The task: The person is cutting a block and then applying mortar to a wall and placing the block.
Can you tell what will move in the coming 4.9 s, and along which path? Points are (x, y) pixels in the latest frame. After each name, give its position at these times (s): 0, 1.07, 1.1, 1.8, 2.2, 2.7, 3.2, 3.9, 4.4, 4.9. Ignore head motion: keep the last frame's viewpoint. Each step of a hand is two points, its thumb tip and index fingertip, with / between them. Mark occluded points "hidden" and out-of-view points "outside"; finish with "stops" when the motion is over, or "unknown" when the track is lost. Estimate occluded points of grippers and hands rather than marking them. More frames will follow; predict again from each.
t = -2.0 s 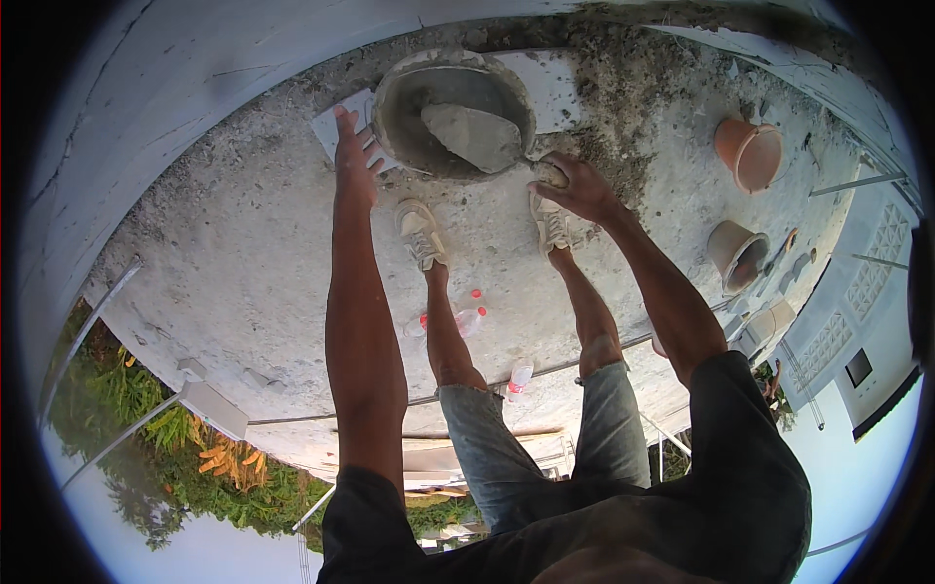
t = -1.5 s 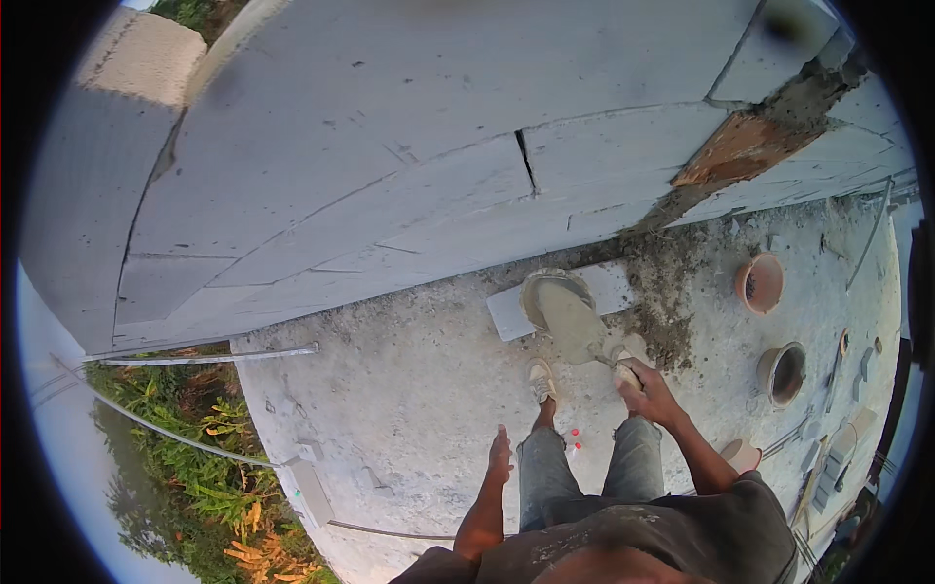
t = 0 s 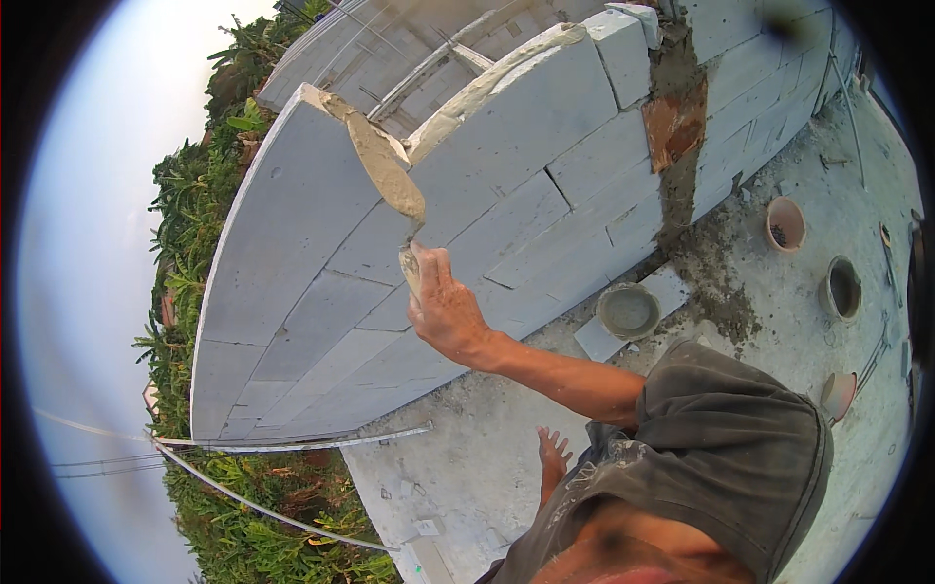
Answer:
mortar trowel with wooden handle: (400, 197) (451, 150) (436, 142) (662, 75) (562, 80) (578, 103) (668, 297) (636, 306) (660, 321) (636, 267)
right hand: (415, 297)/(417, 246) (438, 223)/(456, 184) (431, 226)/(448, 186) (682, 147)/(688, 110) (598, 146)/(598, 110) (619, 137)/(592, 138) (676, 322)/(681, 317) (652, 308)/(650, 304) (679, 324)/(682, 312) (679, 289)/(672, 286)

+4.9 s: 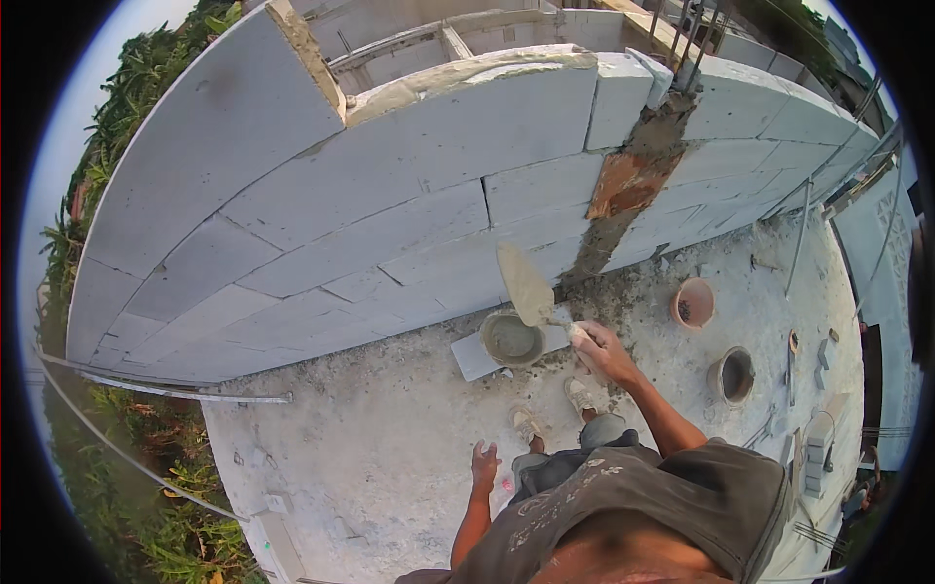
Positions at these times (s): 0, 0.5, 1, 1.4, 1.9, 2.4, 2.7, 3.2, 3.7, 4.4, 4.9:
mortar trowel with wooden handle: (538, 304) (646, 76) (675, 56) (686, 47) (657, 75) (680, 93) (645, 115) (686, 112) (568, 338) (527, 340) (549, 350)
left hand: (494, 443)/(481, 440) (484, 431)/(469, 427) (479, 454)/(464, 452) (476, 428)/(459, 425) (477, 446)/(461, 443) (487, 443)/(471, 440) (479, 423)/(464, 418) (482, 445)/(468, 442) (545, 478)/(517, 470) (583, 495)/(554, 505) (557, 488)/(528, 485)
right hand: (576, 339)/(569, 332) (686, 128)/(687, 106) (725, 97)/(718, 69) (737, 80)/(725, 64) (709, 125)/(703, 112) (722, 159)/(716, 134) (677, 189)/(671, 163) (720, 182)/(711, 158) (597, 366)/(600, 345) (539, 347)/(545, 339) (573, 360)/(581, 356)

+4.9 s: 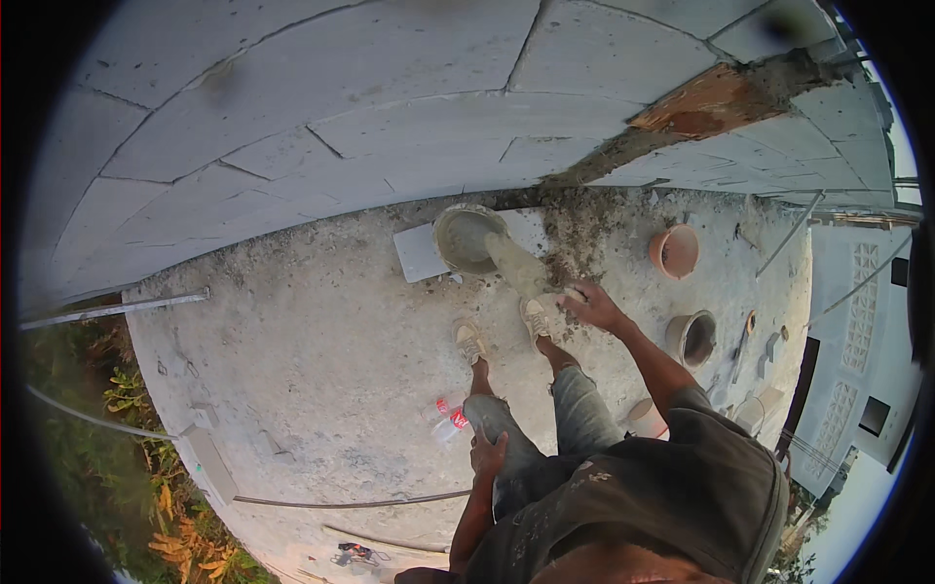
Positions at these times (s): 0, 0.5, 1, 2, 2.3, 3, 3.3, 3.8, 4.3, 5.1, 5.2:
mortar trowel with wooden handle: (529, 276) (859, 89) hidden hidden hidden (833, 40) (831, 134) (811, 40) (751, 143) (585, 287) (573, 300)
left hand: (508, 434)/(474, 423) (420, 355)/(392, 343) (458, 377)/(435, 375) (422, 309)/(401, 294) (429, 319)/(410, 304) (432, 310)/(411, 293) (428, 314)/(405, 298) (415, 307)/(391, 290) (414, 317)/(393, 300) (440, 374)/(417, 356) (438, 383)/(416, 367)
right hand: (560, 298)/(567, 291) (890, 172)/(875, 155) unknown

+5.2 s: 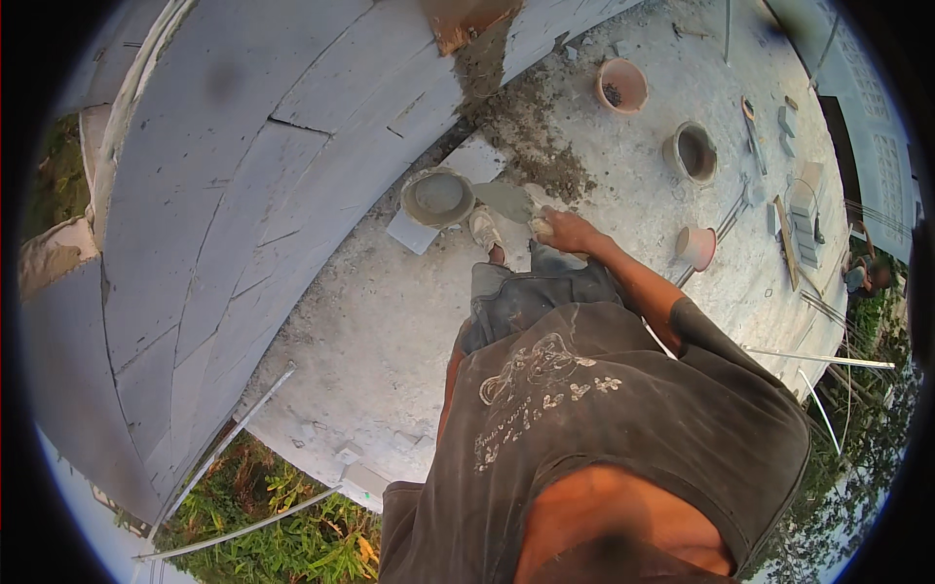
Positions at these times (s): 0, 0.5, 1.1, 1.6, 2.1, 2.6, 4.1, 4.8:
mortar trowel with wooden handle: (516, 206) (585, 209) (574, 200) (524, 189) (561, 156) (505, 143) hidden hidden
left hand: (464, 323)/(448, 319) (512, 310)/(494, 319) (514, 295)/(494, 292) (516, 294)/(494, 291) (511, 294)/(490, 292) (508, 297)/(486, 296) (434, 292)/(411, 285) (444, 248)/(424, 244)
right hand: (536, 241)/(543, 217) (594, 231)/(605, 223) (578, 210)/(584, 204) (533, 193)/(537, 185) (566, 160)/(567, 151) (511, 144)/(507, 131) unknown

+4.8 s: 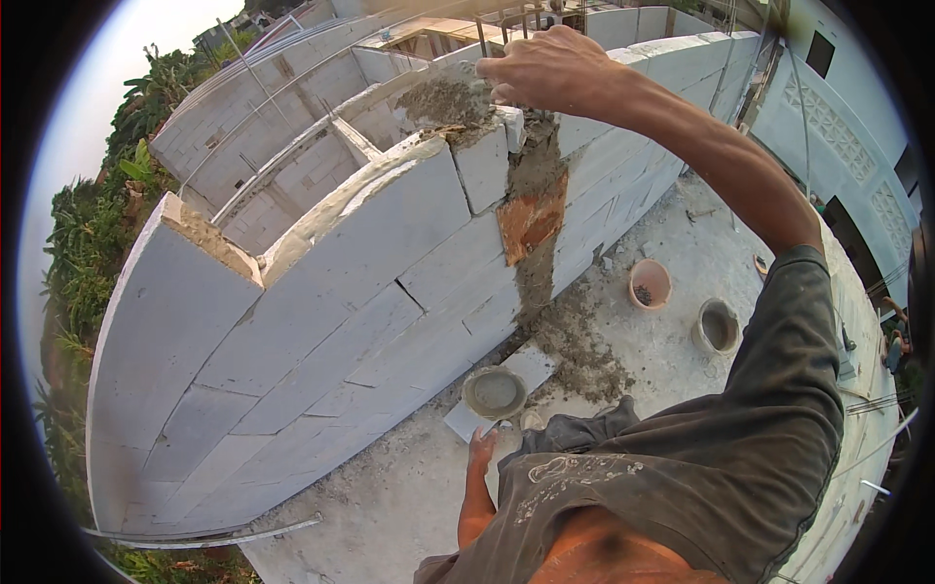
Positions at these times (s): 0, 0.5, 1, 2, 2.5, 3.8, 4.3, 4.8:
mortar trowel with wooden handle: (460, 99) (426, 110) (498, 80) (719, 36) (685, 367) (501, 387) stops
left hand: (498, 429)/(480, 427) (491, 452)/(475, 448) (491, 447)/(477, 440) (487, 474)/(474, 473) (576, 476)/(560, 470) (648, 447)/(651, 445) (665, 455)/(665, 454) outside
right hand: (498, 91)/(500, 73) (468, 82)/(473, 74) (552, 132)/(563, 106) (723, 86)/(704, 76) (683, 394)/(688, 386) (528, 347)/(509, 349) (492, 510)/(490, 504) (557, 528)/(547, 516)

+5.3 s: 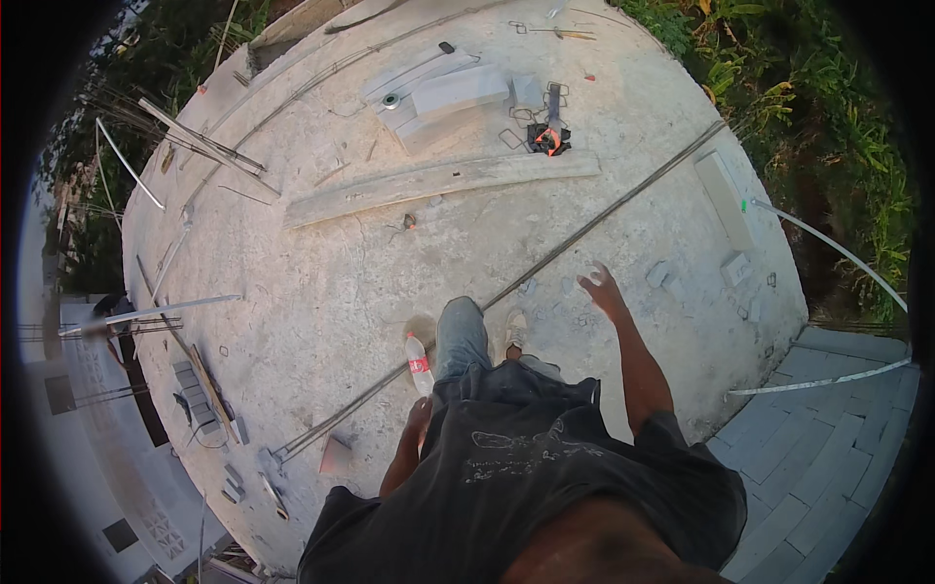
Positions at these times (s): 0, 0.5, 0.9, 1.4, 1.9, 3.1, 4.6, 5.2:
white aerated concrete block with chipped corner: (459, 92) (459, 92) (459, 92) (473, 110) (472, 116) (405, 117) (389, 408) hidden
left hand: (436, 397)/(429, 393) (430, 233)/(434, 254) (397, 229)/(405, 250) (587, 253)/(616, 274) (464, 143)/(477, 140) (446, 169)/(457, 175) (579, 435)/(597, 416) outside
right hand: (577, 278)/(595, 259) (571, 164)/(574, 143) (513, 100)/(507, 93) (477, 89)/(479, 85) (478, 93)/(474, 89) (421, 70)/(382, 81) (392, 383)/(364, 386) (342, 486)/(334, 497)

